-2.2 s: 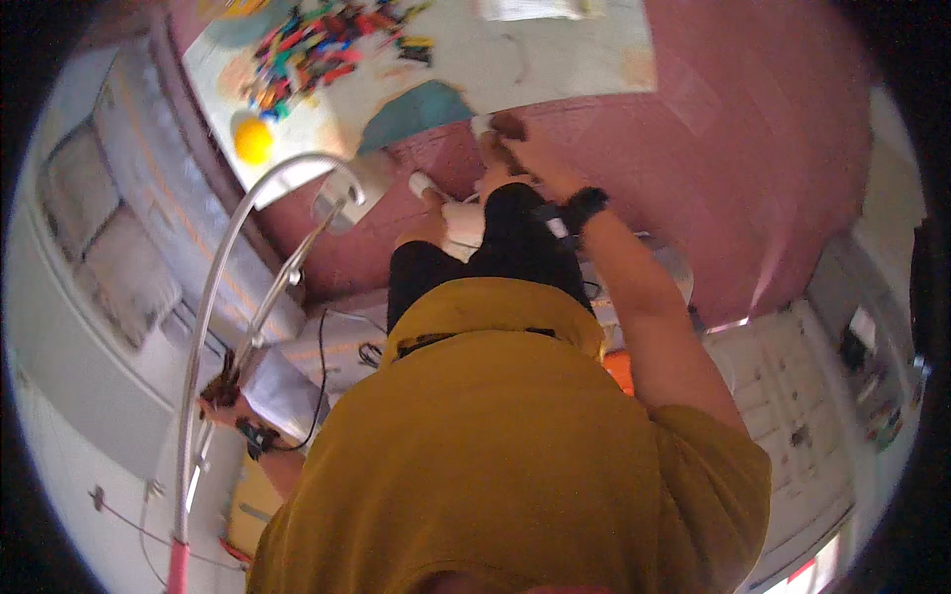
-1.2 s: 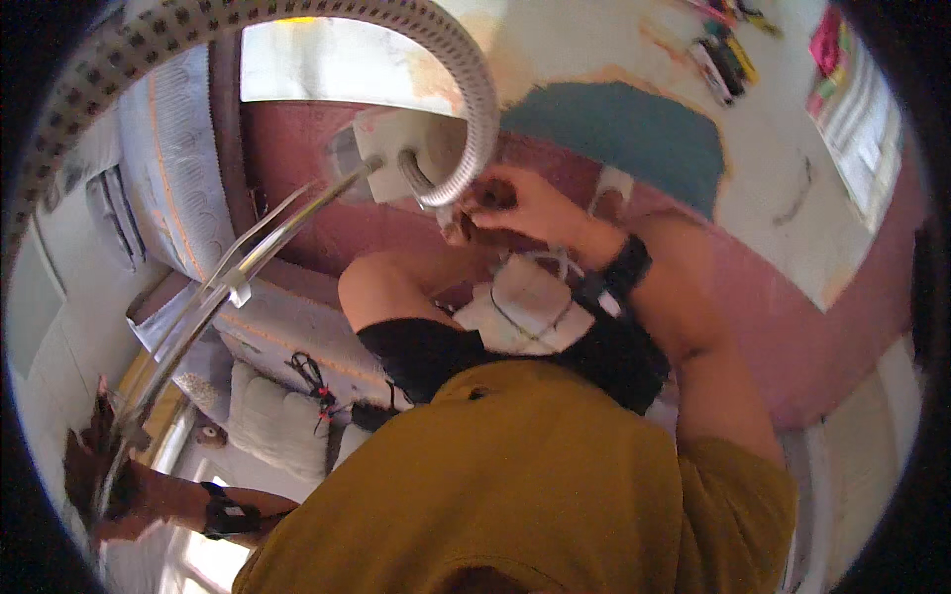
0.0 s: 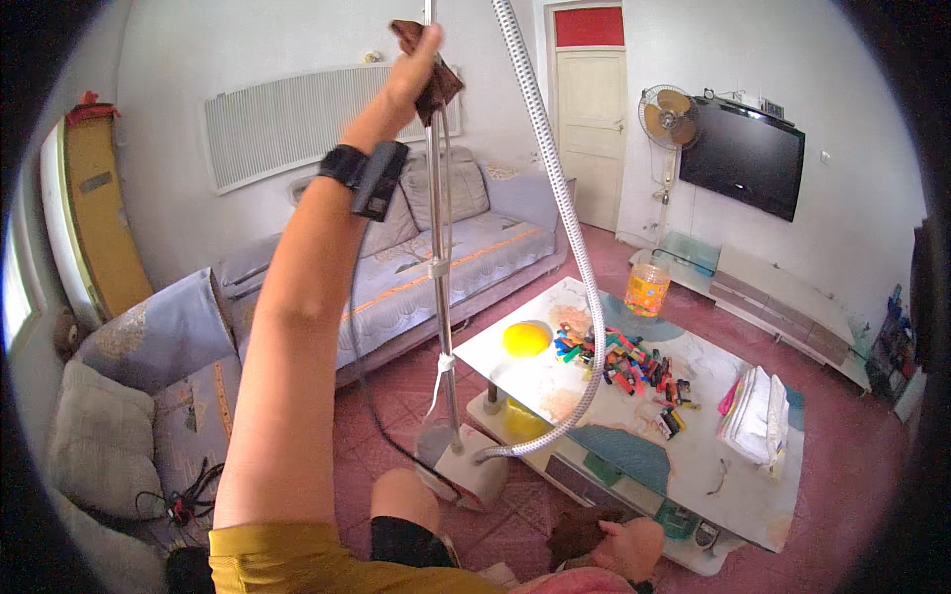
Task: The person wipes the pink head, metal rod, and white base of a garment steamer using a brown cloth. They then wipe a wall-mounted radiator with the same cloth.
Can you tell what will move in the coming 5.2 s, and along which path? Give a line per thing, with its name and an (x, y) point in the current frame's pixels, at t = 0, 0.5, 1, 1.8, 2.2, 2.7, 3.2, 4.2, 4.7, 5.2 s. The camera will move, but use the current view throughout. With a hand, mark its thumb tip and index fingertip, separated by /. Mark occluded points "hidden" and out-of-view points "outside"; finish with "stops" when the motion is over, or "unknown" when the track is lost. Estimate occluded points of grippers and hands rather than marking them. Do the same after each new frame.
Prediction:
brown cloth: (432, 77) (443, 185) (379, 228) (431, 329) (441, 376) (404, 425) (423, 426) (445, 472) (470, 481) (425, 395)
brown cloth: (581, 535) (558, 545) (600, 477) (551, 474) (553, 479) (553, 484) (553, 491) (554, 491) (567, 461) (514, 397)
left hand: (430, 37)/(441, 65) (443, 160)/(437, 157) (375, 203)/(379, 211) (388, 297)/(420, 308) (422, 357)/(420, 349) (424, 431)/(408, 426) (434, 446)/(443, 426) (451, 492)/(464, 473) (461, 477)/(461, 473) (414, 382)/(419, 378)
right hand: (600, 520)/(588, 512) (582, 532)/(571, 522) (620, 462)/(607, 453) (571, 453)/(561, 446) (568, 457)/(560, 451) (565, 457)/(558, 454) (560, 464)/(555, 460) (564, 465)/(556, 464) (580, 427)/(569, 428) (536, 377)/(516, 374)

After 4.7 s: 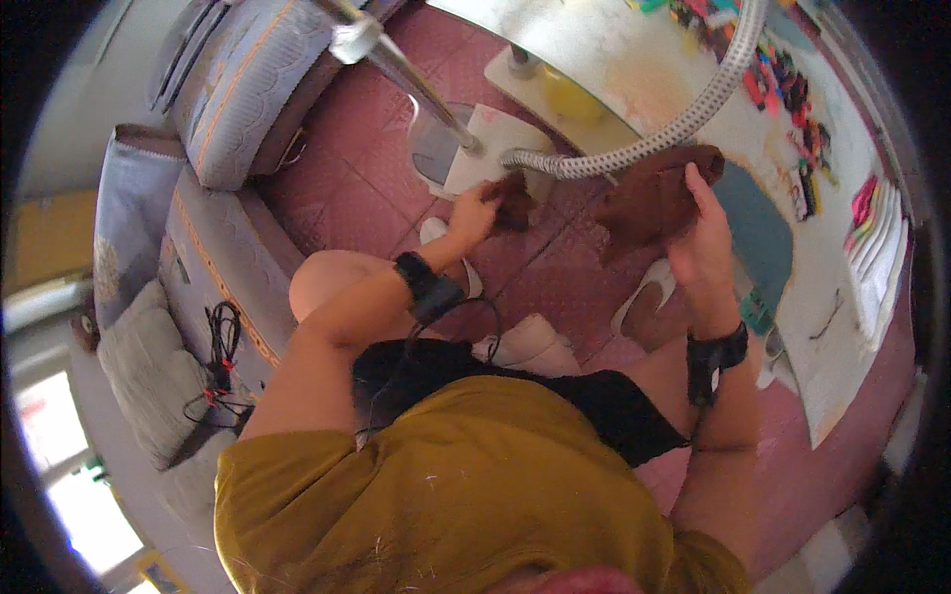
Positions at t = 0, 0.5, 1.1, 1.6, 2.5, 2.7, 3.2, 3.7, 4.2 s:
brown cloth: (510, 202) (399, 108) (358, 117) outside (424, 0) (498, 3) (452, 97) (463, 111) (492, 142)
brown cloth: (654, 199) (570, 96) (749, 210) (751, 197) stops
garment steamer with white base, metal rod and hose: (481, 154) (481, 154) (481, 154) (481, 172) (474, 167) stops
left hand: (496, 199)/(496, 189) (370, 95)/(381, 81) (322, 126)/(374, 113) (406, 107)/(419, 97) (448, 82)/(450, 67) (436, 86)/(447, 72) (375, 92)/(385, 78) (367, 89)/(380, 78) (357, 105)/(380, 107)
right hand: (689, 169)/(669, 157) (626, 75)/(572, 57) (760, 139)/(765, 123) (482, 5)/(494, 0) outside/(431, 2) outside/(499, 29) (446, 107)/(441, 90) (444, 118)/(457, 96) (481, 122)/(489, 106)

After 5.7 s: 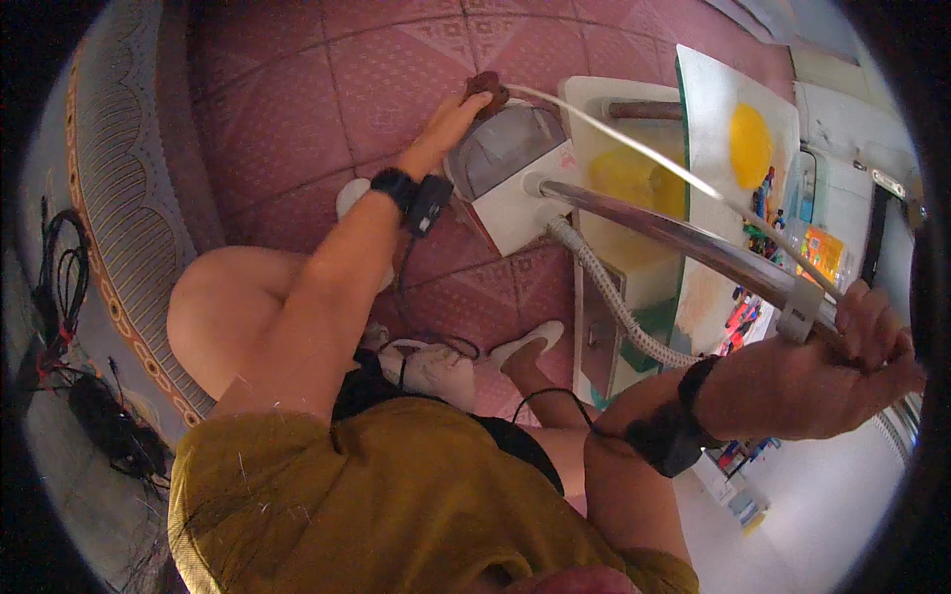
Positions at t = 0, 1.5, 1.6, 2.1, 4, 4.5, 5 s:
brown cloth: (486, 94) (493, 122) (507, 115) (477, 151) (414, 147) (435, 152) (451, 253)
garment steamer with white base, metal rod and hose: (516, 178) (495, 215) (495, 213) (493, 204) hidden hidden (501, 192)
left hand: (485, 97)/(482, 97) (471, 156)/(511, 134) (497, 149)/(537, 136) (479, 189)/(481, 160) (417, 156)/(416, 157) (453, 188)/(435, 170) (454, 228)/(444, 216)

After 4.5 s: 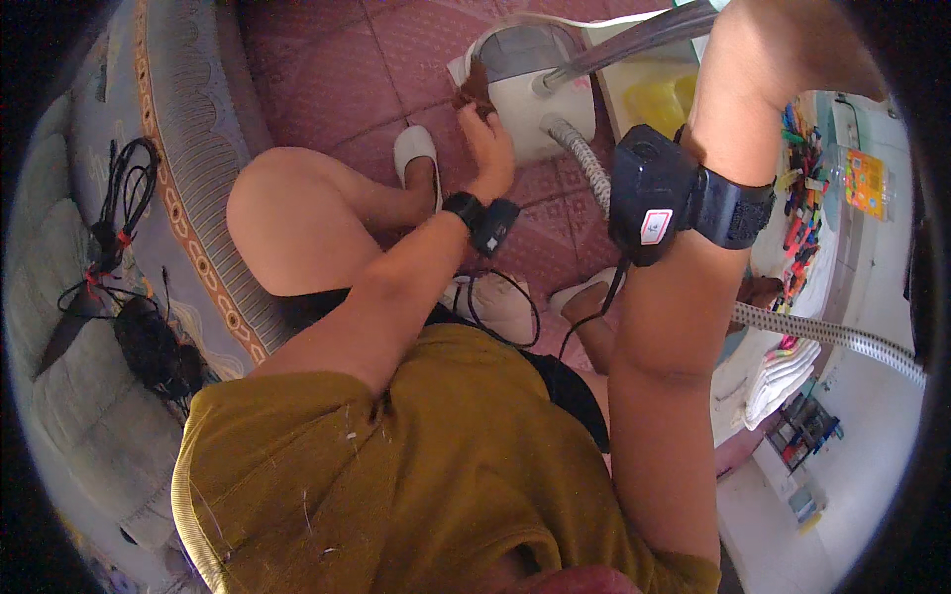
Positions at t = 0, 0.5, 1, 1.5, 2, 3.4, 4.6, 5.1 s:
brown cloth: (474, 89) (501, 186) (507, 79) (539, 265) (614, 164) (530, 116) (538, 29) (531, 104)
garment steamer with white base, metal rod and hose: hidden (528, 95) (537, 110) (537, 110) (537, 110) (528, 80) (560, 59) (558, 67)
left hand: (494, 118)/(476, 106) (501, 160)/(492, 153) (508, 130)/(519, 113) (547, 262)/(556, 252) (639, 36)/outside unknown

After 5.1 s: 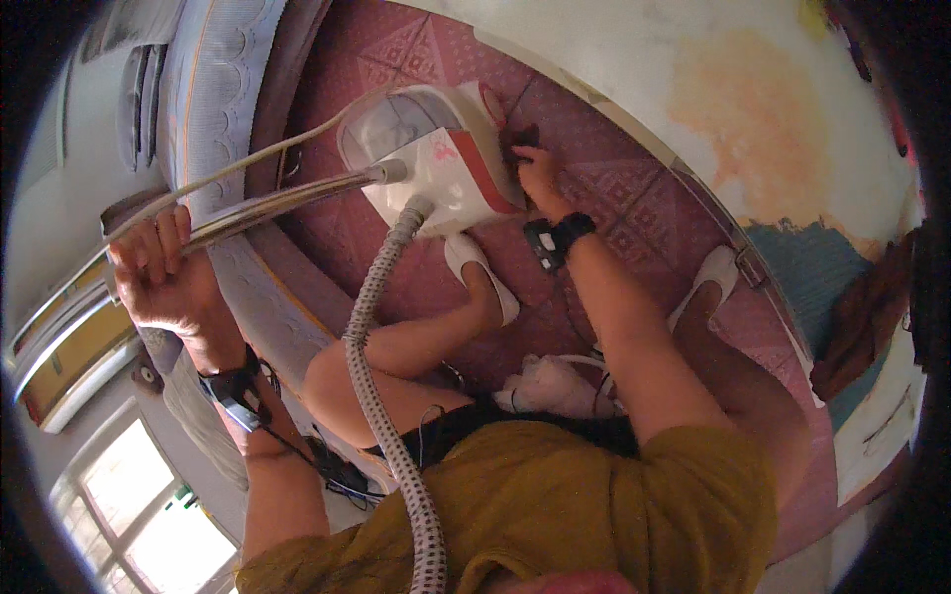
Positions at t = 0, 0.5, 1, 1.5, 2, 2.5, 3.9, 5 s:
brown cloth: (522, 147) (499, 177) (506, 237) (533, 207) (505, 194) (537, 174) (456, 215) (477, 122)
garment steamer with white base, metal rod and hose: (431, 160) (431, 178) (451, 194) (455, 184) (449, 183) (458, 180) (459, 184) (405, 220)
left hand: (110, 259)/(141, 281) (114, 239)/(144, 269) (115, 231)/(143, 258) (126, 226)/(161, 250) (121, 207)/(148, 228) (113, 214)/(143, 235) (130, 202)/(145, 205) (145, 173)/(164, 198)
right hand: (517, 148)/(511, 131) (505, 184)/(485, 161) (499, 257)/(491, 228) (512, 214)/(519, 199) (474, 208)/(498, 182) (504, 189)/(534, 169) (438, 268)/(424, 238) (480, 169)/(458, 155)

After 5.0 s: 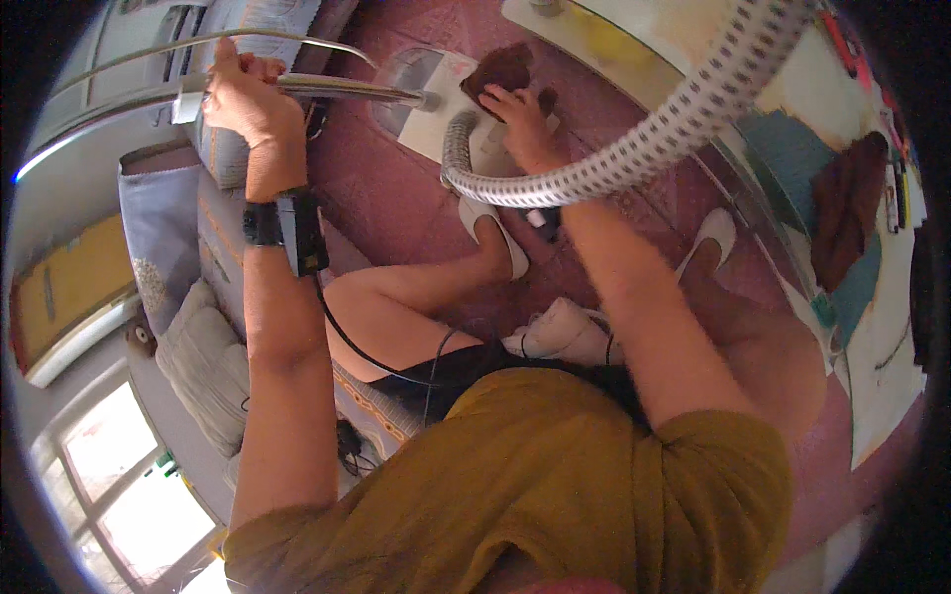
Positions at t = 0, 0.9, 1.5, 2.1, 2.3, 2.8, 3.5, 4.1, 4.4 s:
brown cloth: (504, 77) (434, 118) (437, 95) (464, 146) (480, 240) (686, 248) hidden hidden hidden
garment steamer with white base, metal rod and hose: (453, 110) (443, 121) (420, 142) (407, 147) (416, 150) (406, 161) (388, 209) stops
left hand: (227, 42)/(238, 65) (238, 38)/(250, 45) (276, 18)/(290, 29) (270, 12)/(283, 28) (280, 11)/(288, 23) (286, 43)/(289, 49) unknown
right hand: (504, 118)/(486, 104) (466, 162)/(474, 155) (435, 147)/(441, 105) (454, 188)/(445, 166) (506, 237)/(483, 213) (721, 267)/(703, 196) unknown

